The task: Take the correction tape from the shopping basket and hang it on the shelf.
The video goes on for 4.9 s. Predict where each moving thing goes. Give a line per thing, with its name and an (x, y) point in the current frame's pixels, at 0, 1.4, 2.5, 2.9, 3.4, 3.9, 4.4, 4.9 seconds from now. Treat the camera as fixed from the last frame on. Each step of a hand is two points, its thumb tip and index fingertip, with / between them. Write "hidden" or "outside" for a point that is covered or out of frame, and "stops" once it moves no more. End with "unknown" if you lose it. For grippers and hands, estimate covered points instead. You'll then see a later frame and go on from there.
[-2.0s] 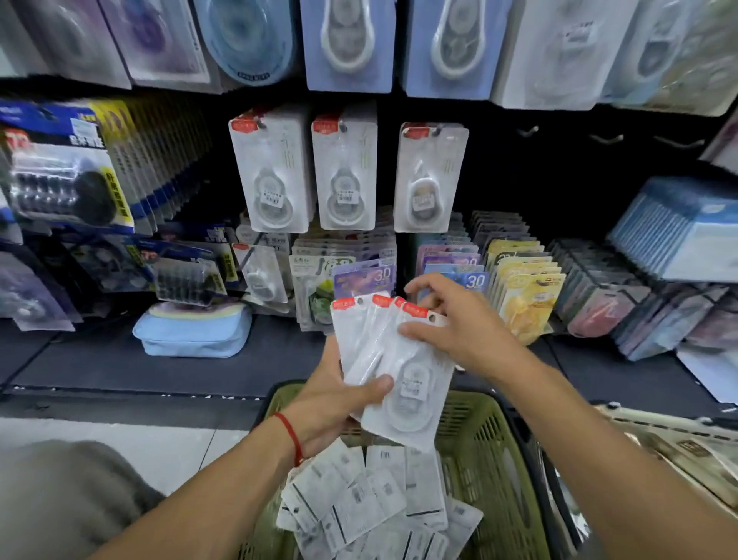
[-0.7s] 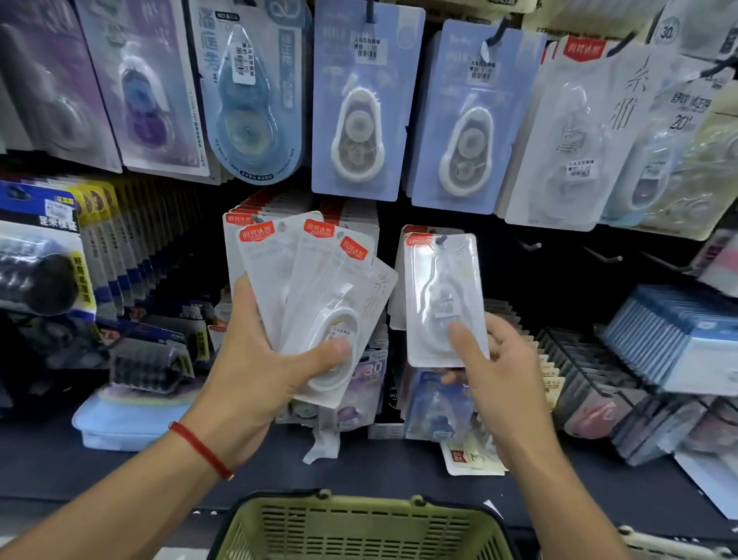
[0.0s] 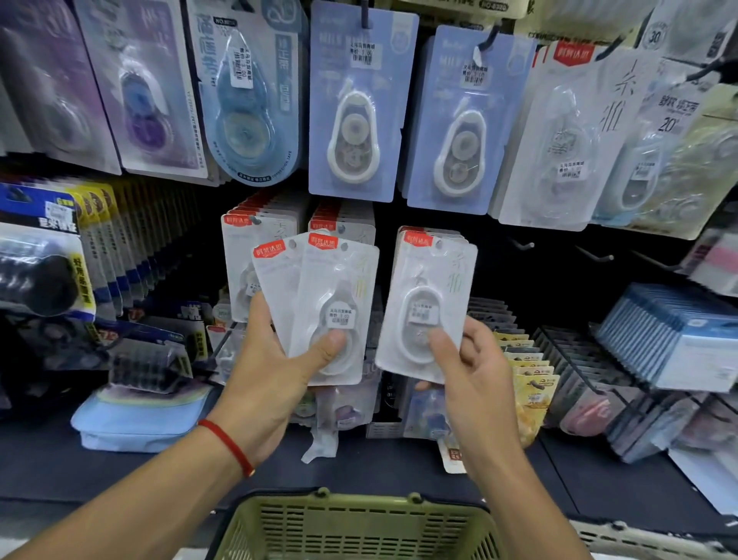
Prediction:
white correction tape pack: (427, 306) (410, 240) (408, 223) (408, 223) hidden hidden hidden hidden
white correction tape pack: (334, 307) (304, 291) (437, 298) (435, 299) (408, 232) (408, 232) hidden hidden
white correction tape pack: (279, 289) (246, 274) (329, 319) (337, 316) (426, 304) (443, 298) (417, 259) (412, 264)
left hand: (346, 339)/(308, 277) (317, 322)/(269, 268) (341, 344)/(329, 303) (342, 346)/(331, 314) (374, 370)/(367, 308) (385, 379)/(387, 315) (343, 364)/(364, 309) outside/(340, 556)
right hand: (434, 330)/(437, 315) (401, 293)/(397, 239) (452, 296)/(451, 292) (450, 299)/(455, 294) (430, 318)/(432, 318) (461, 299)/(458, 291) (425, 267)/(438, 261) (407, 493)/(398, 502)

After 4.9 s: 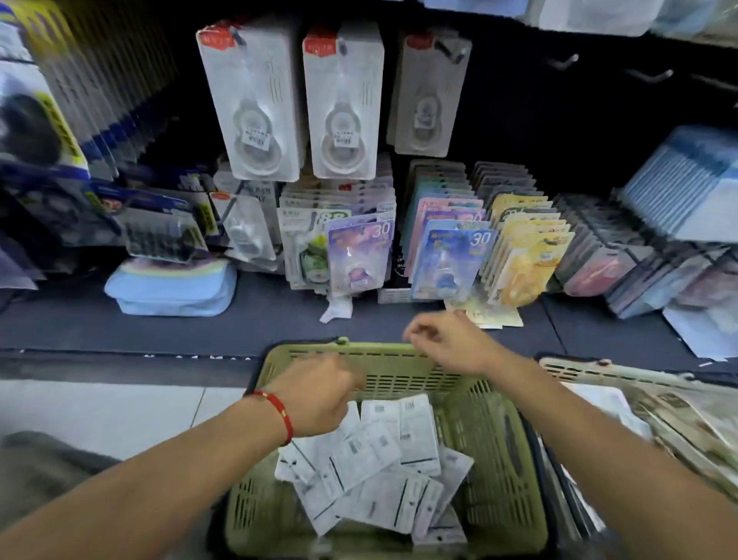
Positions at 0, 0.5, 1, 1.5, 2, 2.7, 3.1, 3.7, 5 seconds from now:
white correction tape pack: (360, 456) (365, 459) (364, 430) (347, 415) (334, 410) (361, 307) (375, 139) (320, 97) (339, 145)
white correction tape pack: (386, 500) (374, 495) (400, 503) (385, 456) (352, 428) (381, 314) (395, 150) (354, 136) (454, 127)
white correction tape pack: (452, 473) (452, 473) (452, 473) (452, 473) (428, 495) (425, 325) (454, 165) (457, 129) (406, 90)
left hand: (335, 390)/(359, 381) (347, 454)/(359, 438) (353, 442)/(359, 427) (344, 417)/(348, 401) (352, 441)/(347, 420) (406, 332)/(394, 315) (414, 183)/(395, 154) (356, 165)/(340, 128) (348, 172)/(337, 138)
right hand: (416, 336)/(408, 343) (408, 519)/(401, 473) (411, 421)/(411, 420) (405, 422)/(412, 442) (450, 500)/(425, 484) (443, 303)/(435, 315) (460, 200)/(460, 182) (494, 166)/(482, 131) (484, 126)/(472, 127)

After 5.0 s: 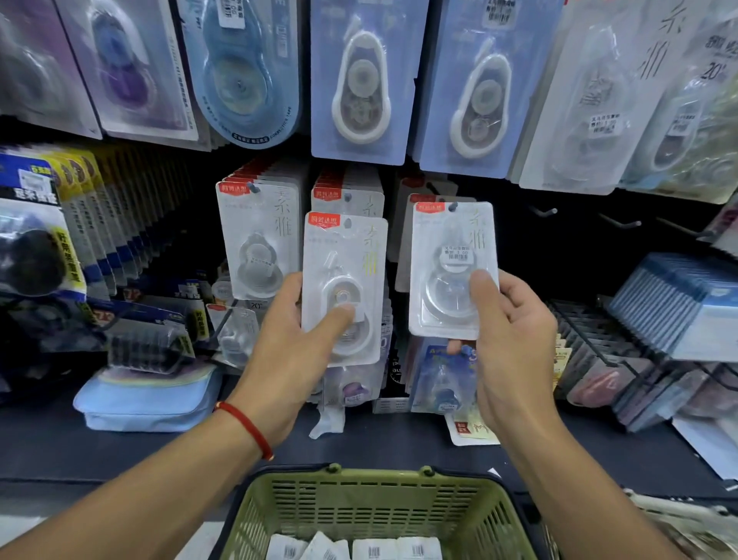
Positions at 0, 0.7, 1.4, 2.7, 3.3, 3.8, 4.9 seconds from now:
white correction tape pack: (343, 289) (423, 275) (443, 267) (418, 210) stops
white correction tape pack: (452, 270) (475, 238) hidden hidden hidden hidden hidden
left hand: (350, 307)/(340, 277) (377, 338)/(371, 274) (371, 347)/(382, 274) (256, 552)/(289, 522) outside outside outside
right hand: (481, 273)/(468, 269) (420, 308)/(422, 298) (447, 301)/(478, 269) (400, 450)/(393, 449) outside outside outside

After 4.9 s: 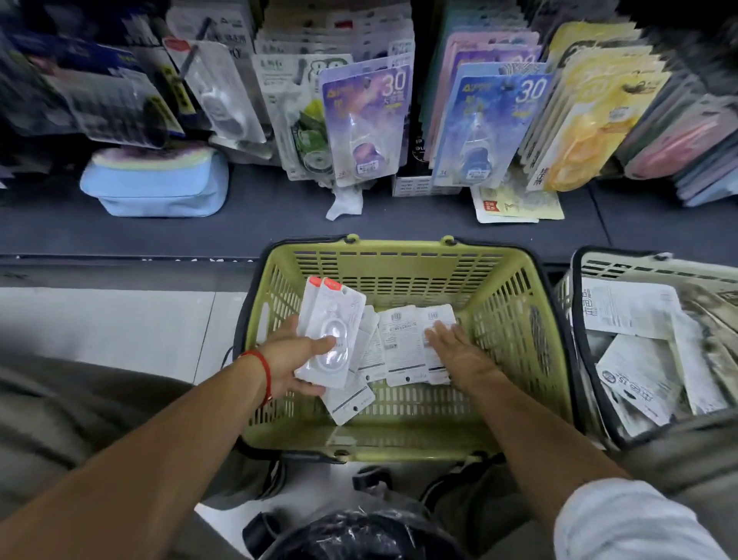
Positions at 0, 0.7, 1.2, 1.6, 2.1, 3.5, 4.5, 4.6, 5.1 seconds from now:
white correction tape pack: (309, 318) (371, 149) outside outside outside outside outside outside outside
white correction tape pack: (332, 335) (402, 174) outside outside outside outside hidden hidden hidden
white correction tape pack: (438, 341) (466, 193) outside outside outside hidden hidden hidden hidden
white correction tape pack: hidden hidden hidden hidden hidden hidden (330, 315) (330, 315) (346, 334)
left hand: (337, 344)/(327, 327) (450, 206)/(427, 159) outside outside outside (433, 6)/outside (313, 113)/(347, 43) (303, 197)/(338, 151) (299, 349)/(296, 297)
right hand: (471, 374)/(429, 328) (484, 92)/(495, 109) outside outside outside outside (448, 7)/outside (416, 92)/(406, 88) (345, 375)/(343, 320)

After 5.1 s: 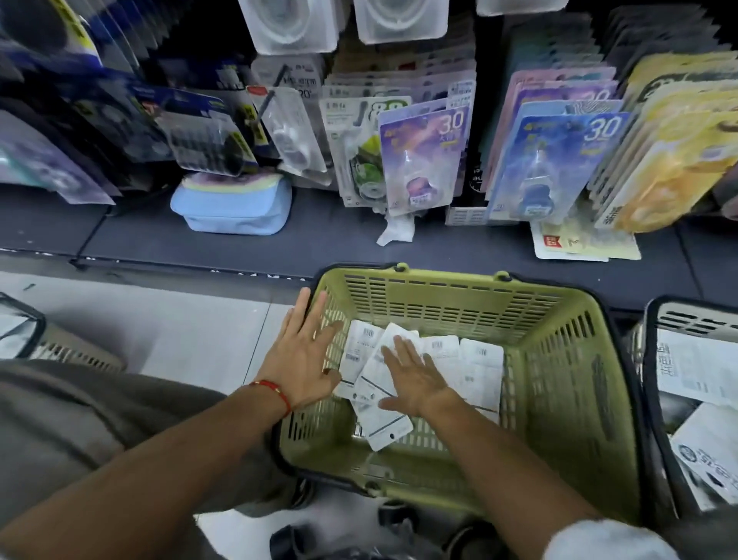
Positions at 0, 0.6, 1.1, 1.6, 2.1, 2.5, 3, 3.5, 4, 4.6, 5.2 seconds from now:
white correction tape pack: (386, 360) (396, 340) (372, 342) (378, 328) (378, 312) (428, 198) outside outside outside (398, 0) outside
white correction tape pack: (442, 358) (442, 358) (453, 361) (400, 346) (404, 331) (462, 194) outside outside outside outside outside
white correction tape pack: (481, 378) (481, 378) (481, 378) (476, 397) (463, 364) (506, 240) outside outside outside outside hidden
left hand: (339, 372)/(340, 320) (393, 355)/(387, 337) (368, 338)/(373, 325) (404, 357)/(390, 337) (392, 345)/(386, 316) (477, 247)/(465, 217) outside outside (446, 11)/outside (406, 32)/outside outside
right hand: (382, 402)/(385, 345) (421, 300)/(409, 319) (457, 368)/(450, 356) (462, 366)/(473, 352) (492, 343)/(483, 350) (562, 166)/(556, 167) outside outside outside outside outside

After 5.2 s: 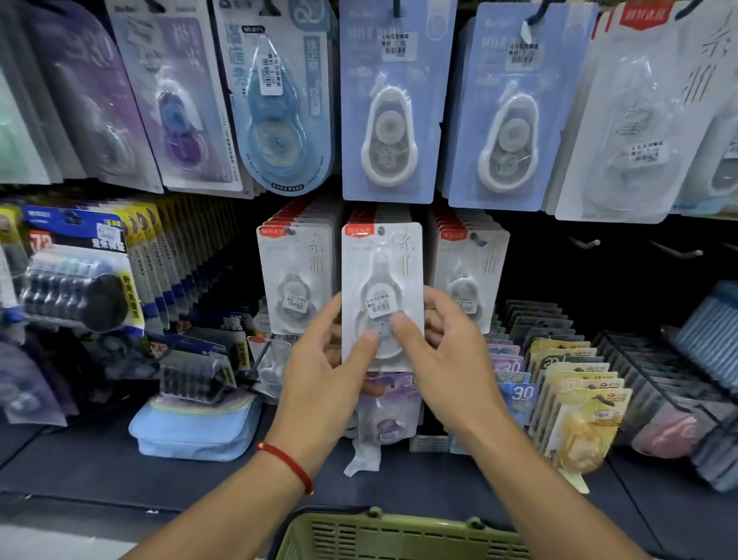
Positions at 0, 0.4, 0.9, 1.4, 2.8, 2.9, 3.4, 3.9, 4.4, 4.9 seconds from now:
white correction tape pack: (383, 294) (379, 299) (383, 280) (371, 319) stops
white correction tape pack: hidden hidden outside outside outside outside outside outside (380, 529) (398, 322)
white correction tape pack: outside outside outside outside outside outside outside outside (404, 554) (430, 344)
white correction tape pack: outside outside outside outside outside outside outside outside outside (531, 394)
left hand: (374, 330)/(364, 288) (357, 325)/(336, 279) (366, 366)/(376, 296) outside/(344, 518) outside outside outside outside (417, 543)/(414, 507) (441, 354)/(415, 308)
right hand: (396, 314)/(398, 290) (388, 310)/(384, 285) (425, 347)/(429, 320) outside outside outside outside outside (465, 468)/(468, 489) (485, 377)/(490, 354)

